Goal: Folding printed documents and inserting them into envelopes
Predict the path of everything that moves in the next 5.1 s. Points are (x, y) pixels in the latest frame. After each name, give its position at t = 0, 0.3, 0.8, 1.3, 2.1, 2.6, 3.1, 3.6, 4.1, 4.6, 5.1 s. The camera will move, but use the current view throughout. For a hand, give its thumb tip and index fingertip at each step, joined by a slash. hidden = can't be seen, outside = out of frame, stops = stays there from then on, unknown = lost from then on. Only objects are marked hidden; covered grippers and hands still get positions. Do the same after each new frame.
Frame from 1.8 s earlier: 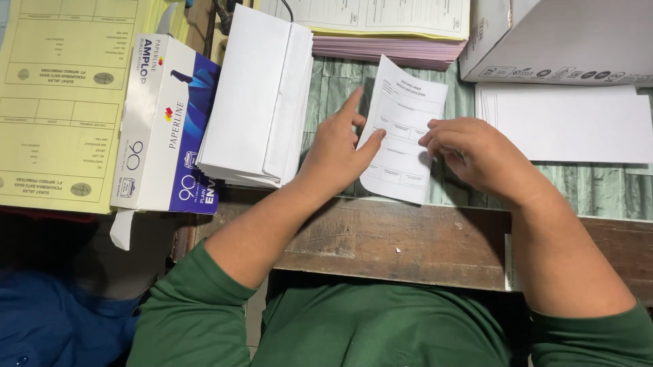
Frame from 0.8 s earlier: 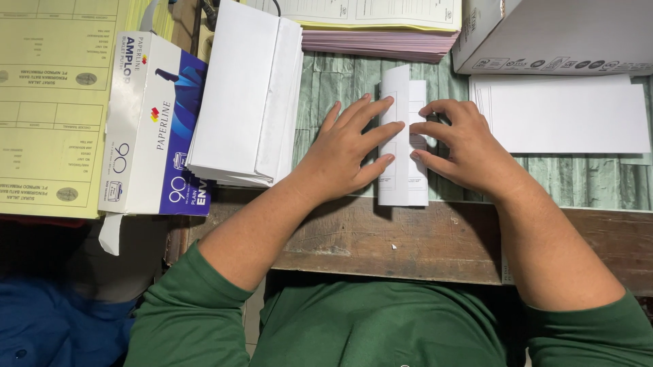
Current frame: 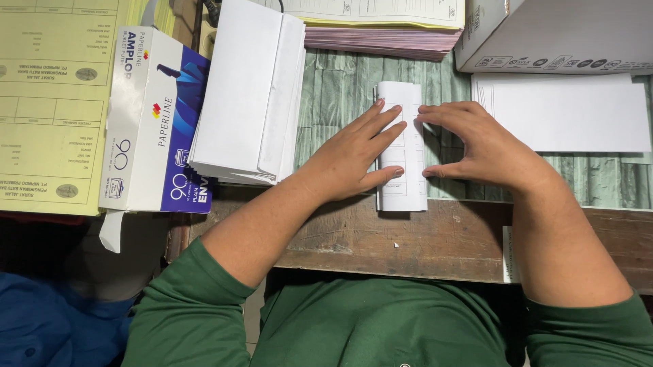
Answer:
printed white document: (402, 147) (401, 147) (401, 148) (403, 147) (397, 148) (398, 149) (396, 150) (399, 155) (406, 155) (406, 157) (426, 129)
left hand: (401, 173)/(404, 123) (405, 175)/(407, 124) (407, 184)/(406, 123) (406, 190)/(404, 125) (404, 194)/(401, 122) (402, 197)/(402, 122) (409, 196)/(387, 100) (406, 195)/(383, 105) (374, 317)/(378, 220) (416, 173)/(395, 113) (444, 167)/(412, 90)
right hand: (426, 178)/(417, 119) (425, 177)/(418, 114) (425, 178)/(416, 120) (419, 179)/(420, 123) (416, 180)/(400, 158) (409, 168)/(402, 145) (404, 173)/(404, 147) (402, 168)/(405, 146) (406, 156)/(405, 146) (420, 153)/(405, 144) (536, 167)/(541, 103)

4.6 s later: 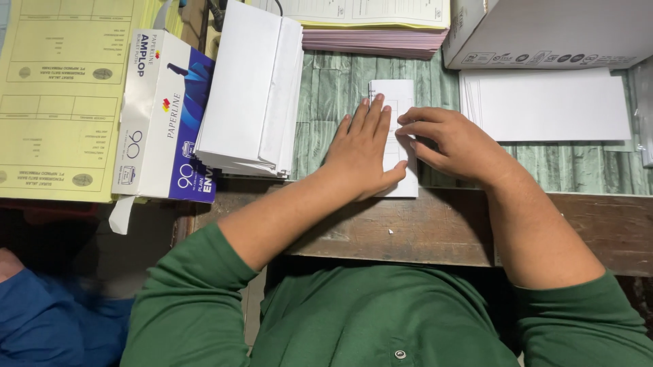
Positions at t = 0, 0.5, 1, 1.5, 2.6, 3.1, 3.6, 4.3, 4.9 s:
printed white document: (394, 139) (411, 113) (410, 109) (410, 106) (396, 137) stops
white envelope: (553, 107) (556, 105) (552, 106) (544, 96) (486, 74) (498, 79) (483, 134) (411, 73) (402, 56)
left hand: (408, 162)/(388, 107) (435, 156)/(404, 84) (427, 174)/(420, 110) (428, 173)/(425, 105) (418, 128)/(397, 128) (397, 101)/(401, 89) (402, 109)/(399, 80) (396, 101)/(373, 78) (356, 76)/(351, 45)
right hand: (411, 142)/(398, 135) (523, 156)/(525, 95) (537, 134)/(531, 120) (545, 113)/(559, 102) (487, 110)/(493, 68) (559, 79)/(532, 86) (631, 134)/(559, 117) (466, 115)/(469, 95) (444, 132)/(445, 119)

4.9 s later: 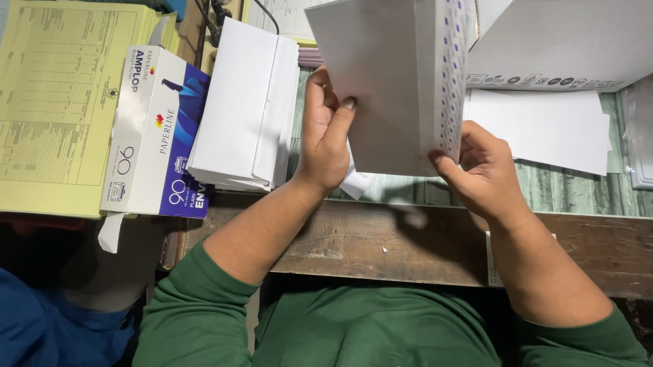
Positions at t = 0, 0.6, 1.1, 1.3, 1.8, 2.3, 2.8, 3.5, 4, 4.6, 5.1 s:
printed white document: (357, 181) (357, 181) (357, 181) (357, 181) (357, 181) (357, 181) (357, 181) (357, 181) (357, 181) (371, 140) (404, 172)
white envelope: (393, 82) (432, 80) (405, 104) (405, 112) (348, 103) (355, 115) (359, 115) (387, 113) (429, 103) (333, 94) (377, 108)
left hand: (348, 100)/(343, 70) (400, 139)/(358, 70) (414, 159)/(355, 87) (403, 163)/(359, 86) (382, 132)/(370, 84) (378, 124)/(369, 85) (385, 117)/(383, 86) (372, 143)/(375, 85) (391, 141)/(351, 54) (332, 86)/(295, 25) (380, 117)/(335, 47)
right hand: (434, 154)/(436, 142) (439, 148)/(427, 153) (426, 154)/(438, 170) (433, 147)/(445, 155) (418, 203)/(388, 153) (420, 152)/(425, 106) (433, 153)/(427, 112) (407, 187)/(417, 129) (469, 143)/(481, 113) (387, 160)/(363, 130) (403, 194)/(391, 148)

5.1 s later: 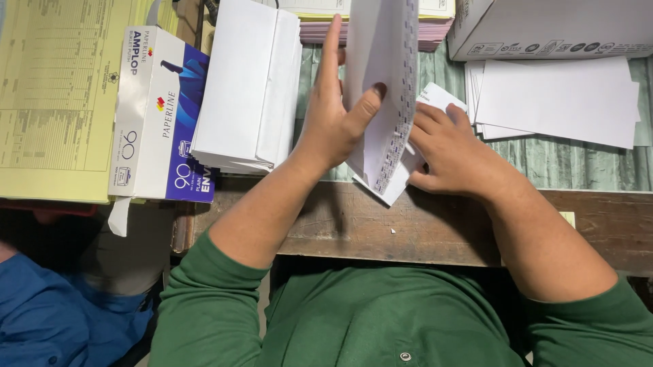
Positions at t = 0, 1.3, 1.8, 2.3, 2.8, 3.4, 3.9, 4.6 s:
printed white document: (410, 151) (434, 203) (436, 232) (445, 213) (480, 116) (483, 81) (462, 82) (454, 88)
white envelope: (380, 82) (383, 83) (389, 83) (390, 84) (365, 66) (389, 74) (386, 69) (387, 74)
left hand: (381, 91)/(333, 18) (386, 92)/(336, 39) (389, 95)/(337, 40) (390, 97)/(337, 40) (379, 85)/(301, 29) (394, 98)/(320, 35) (400, 103)/(323, 34) (406, 106)/(326, 39)
right hand: (409, 174)/(397, 127) (450, 147)/(441, 137) (436, 198)/(432, 163) (463, 183)/(443, 111) (454, 143)/(454, 101) (449, 122)/(493, 69) (433, 122)/(496, 64) (433, 122)/(449, 82)

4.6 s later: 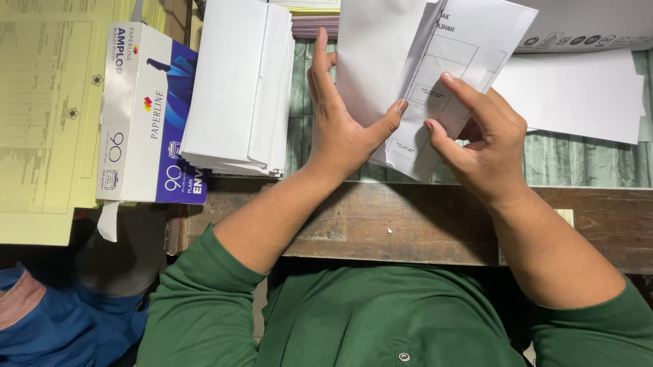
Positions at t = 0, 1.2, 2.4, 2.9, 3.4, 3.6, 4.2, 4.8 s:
white envelope: (383, 71) (419, 88) (414, 93) (407, 100) (401, 106) (401, 102) (392, 110) (384, 129)
left hand: (402, 104)/(318, 34) (384, 100)/(371, 51) (383, 101)/(377, 73) (382, 105)/(378, 88) (384, 111)/(377, 96) (376, 103)/(371, 91) (378, 101)/(385, 91) (404, 134)/(397, 77)
right hand: (431, 121)/(447, 79) (438, 115)/(456, 61) (450, 103)/(462, 84) (426, 117)/(452, 56) (421, 134)/(469, 47) (446, 126)/(460, 55) (421, 127)/(415, 99) (425, 139)/(397, 134)

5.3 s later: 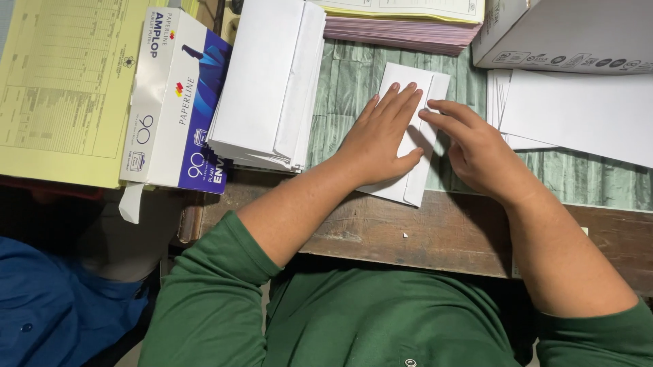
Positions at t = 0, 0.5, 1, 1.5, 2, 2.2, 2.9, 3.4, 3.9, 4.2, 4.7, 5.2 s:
white envelope: (405, 135) (411, 139) (423, 127) (452, 87) (263, 74) (261, 83) (268, 78) (274, 80) (289, 86) (289, 119) (298, 127) (373, 92)
thick stack of white envelopes: (268, 84) (268, 84) (268, 84) (268, 84) (268, 84) (268, 84) (266, 81) (271, 82) (284, 86) (284, 115) (288, 120) (359, 79)
left hand: (421, 154)/(421, 93) (405, 108)/(396, 62) (404, 97)/(388, 63) (312, 86)/(295, 36) (186, 103)/(185, 55) (137, 114)/(136, 60) (267, 115)/(230, 82) (263, 102)/(221, 81) (277, 107)/(245, 101) (277, 132)/(238, 127) (280, 148)/(240, 125) (332, 148)/(269, 70)
right hand: (457, 140)/(422, 117) (454, 146)/(412, 122) (447, 136)/(426, 113) (440, 93)/(429, 49) (294, 72)/(265, 51) (288, 89)/(250, 79) (307, 93)/(312, 51) (281, 97)/(305, 57) (293, 114)/(310, 66) (292, 140)/(309, 100) (295, 143)/(301, 120) (370, 139)/(370, 129)

